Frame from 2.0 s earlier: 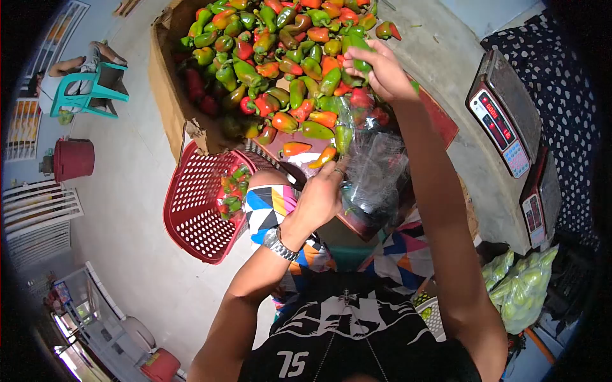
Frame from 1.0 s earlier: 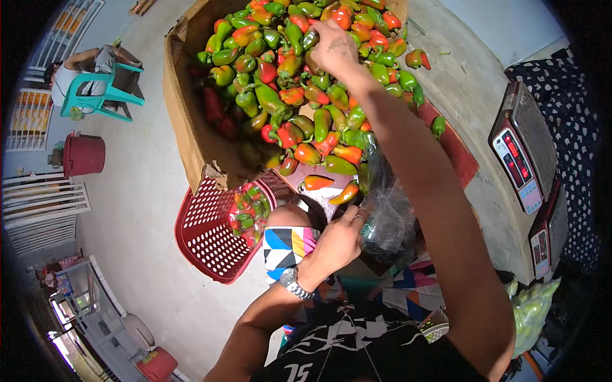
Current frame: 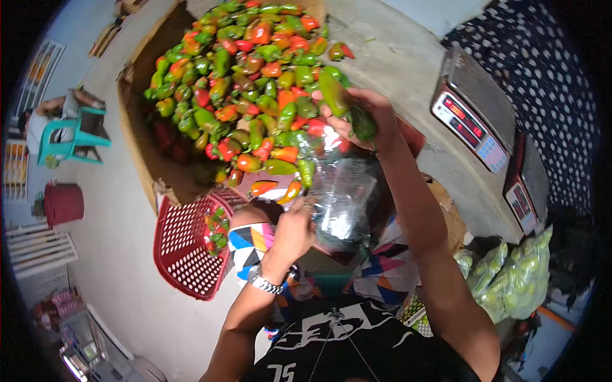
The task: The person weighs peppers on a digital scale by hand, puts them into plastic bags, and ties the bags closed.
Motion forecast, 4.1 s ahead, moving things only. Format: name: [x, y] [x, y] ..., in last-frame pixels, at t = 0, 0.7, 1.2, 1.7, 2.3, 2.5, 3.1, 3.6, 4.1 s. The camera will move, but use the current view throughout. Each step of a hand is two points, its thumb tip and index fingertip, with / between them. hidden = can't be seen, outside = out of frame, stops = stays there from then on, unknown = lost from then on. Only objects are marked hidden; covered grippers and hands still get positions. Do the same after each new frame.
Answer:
small stubby green pepper: [362, 122] [480, 103] [515, 101] [508, 101] [499, 101] stops
tapered green pepper: [332, 93] [498, 95] [487, 92] stops
plump red pepper: [261, 33] [261, 33] [261, 33] [261, 33] [261, 33] [261, 33] [255, 33] [331, 110] [349, 114]
left hand: [307, 223]/[316, 203] [309, 223]/[320, 197] [311, 221]/[323, 195] [310, 222]/[321, 197] [305, 226]/[317, 198] [305, 227]/[317, 199] [303, 229]/[312, 212] [303, 232]/[311, 219] [308, 229]/[320, 214]
right hand: [354, 84]/[316, 96] [493, 102]/[504, 101] [514, 86]/[512, 90] [483, 88]/[490, 84] [443, 48]/[449, 38] [319, 38]/[314, 22] [250, 39]/[261, 19] [338, 85]/[313, 99] [363, 92]/[342, 99]

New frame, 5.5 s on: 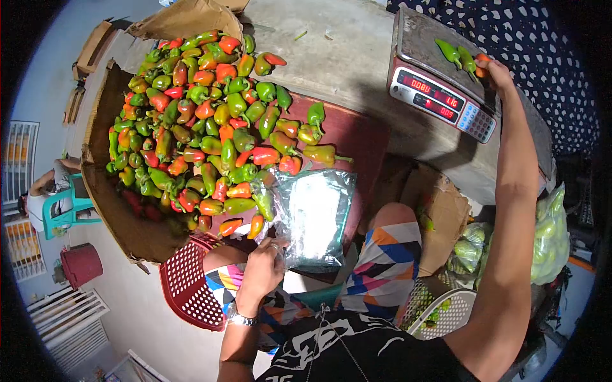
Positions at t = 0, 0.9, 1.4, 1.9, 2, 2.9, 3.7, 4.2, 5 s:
green and red mottled pepper: [288, 127] [288, 127] [288, 127] [288, 127] [287, 128] [279, 136] [317, 115] [298, 119] [298, 119]
slim dark green pepper: [283, 96] [283, 96] [283, 96] [283, 96] [283, 96] [283, 96] [283, 96] [282, 98] [457, 65]
right hand: [476, 60]/[480, 65] [509, 57]/[500, 51] [308, 214]/[313, 207] [283, 129]/[285, 123] [278, 124]/[281, 114] [279, 123]/[265, 128] [311, 96]/[316, 118] [278, 106]/[291, 108] [455, 71]/[461, 58]

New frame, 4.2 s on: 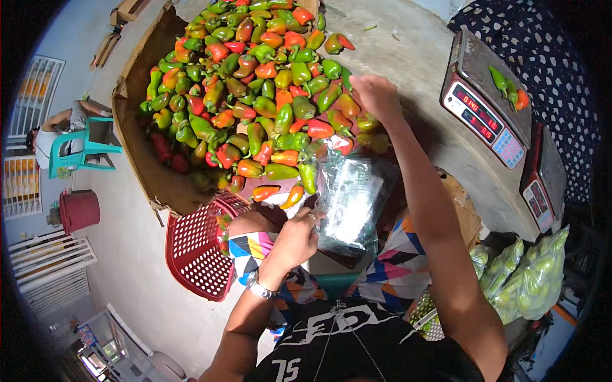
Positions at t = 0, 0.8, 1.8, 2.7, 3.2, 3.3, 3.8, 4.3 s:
slim dark green pepper: [347, 79] [503, 94] [503, 94] [496, 85] [375, 103] [349, 110] [316, 104] [316, 104]
small bright green pepper: [376, 103] [376, 103] [376, 103] [376, 103] [376, 103] [378, 102] [387, 96] [500, 98]
right hand: [348, 84]/[357, 90] [501, 99]/[509, 89] [409, 175]/[415, 171] [494, 89]/[508, 94] [387, 104]/[402, 107] [358, 107]/[371, 113] [394, 98]/[385, 101] [493, 106]/[501, 101]

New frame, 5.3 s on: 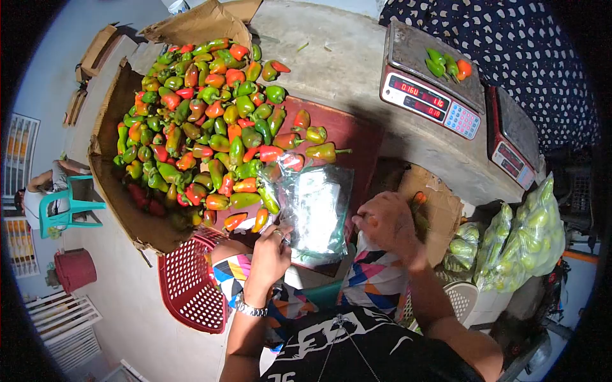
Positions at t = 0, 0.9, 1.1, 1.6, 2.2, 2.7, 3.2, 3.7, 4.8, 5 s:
small bright green pepper: [435, 68] [433, 66] [433, 66] [426, 66] [250, 120] hidden hidden hidden hidden hidden
pointed orange-red pepper: [234, 221] [234, 221] [234, 221] [234, 221] [234, 221] [234, 221] [240, 209] [249, 190] [430, 64] [430, 66]
left hand: [282, 247]/[291, 227] [283, 247]/[288, 229] [282, 247]/[287, 230] [281, 246]/[287, 229] [279, 251]/[286, 234] stops
right hand: [359, 220]/[364, 210] [435, 72]/[448, 69] [433, 71]/[446, 66] [427, 72]/[439, 62] [243, 130]/[257, 113] [293, 134]/[290, 121] [221, 226]/[212, 219] [246, 176]/[229, 184] [424, 66]/[438, 63] [425, 69]/[439, 64]

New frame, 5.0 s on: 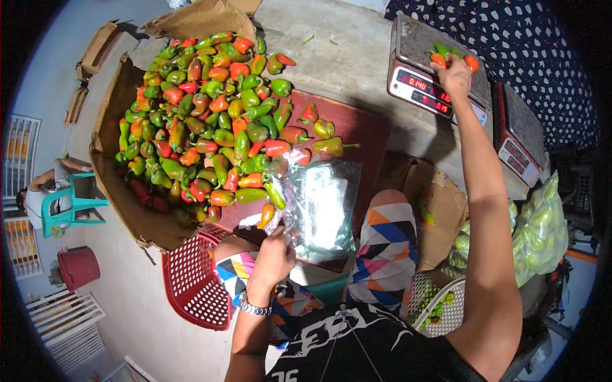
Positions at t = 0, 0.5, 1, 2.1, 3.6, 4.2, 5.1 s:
pointed orange-red pepper: [438, 60] [441, 65] [441, 65] [240, 177] [245, 172] stops
long olive-green pepper: [251, 195] [251, 195] [251, 195] [251, 195] [441, 53] [443, 53] [441, 59]
right hand: [433, 63]/[447, 59] [339, 213]/[339, 205] [374, 150]/[376, 148] [244, 184]/[244, 165] [431, 55]/[450, 68] [441, 60]/[453, 65] [470, 59]/[473, 61]

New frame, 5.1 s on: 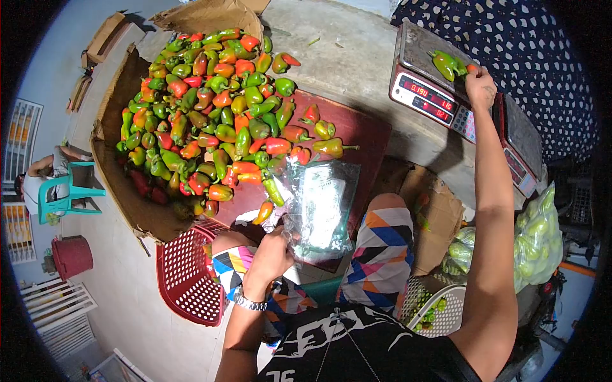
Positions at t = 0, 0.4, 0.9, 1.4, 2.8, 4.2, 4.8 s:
tapered green pepper: hidden hidden hidden [449, 56] [352, 155] [216, 147] [216, 147]
slim yellow-orange pepper: [264, 212] [264, 212] [264, 212] [264, 212] [264, 212] [264, 212] [239, 196]
right hand: [473, 69]/[475, 71] [460, 73]/[462, 68] [458, 70]/[462, 66] [454, 66]/[462, 66] [351, 155]/[341, 163] [261, 187]/[260, 174] [241, 205]/[238, 188]

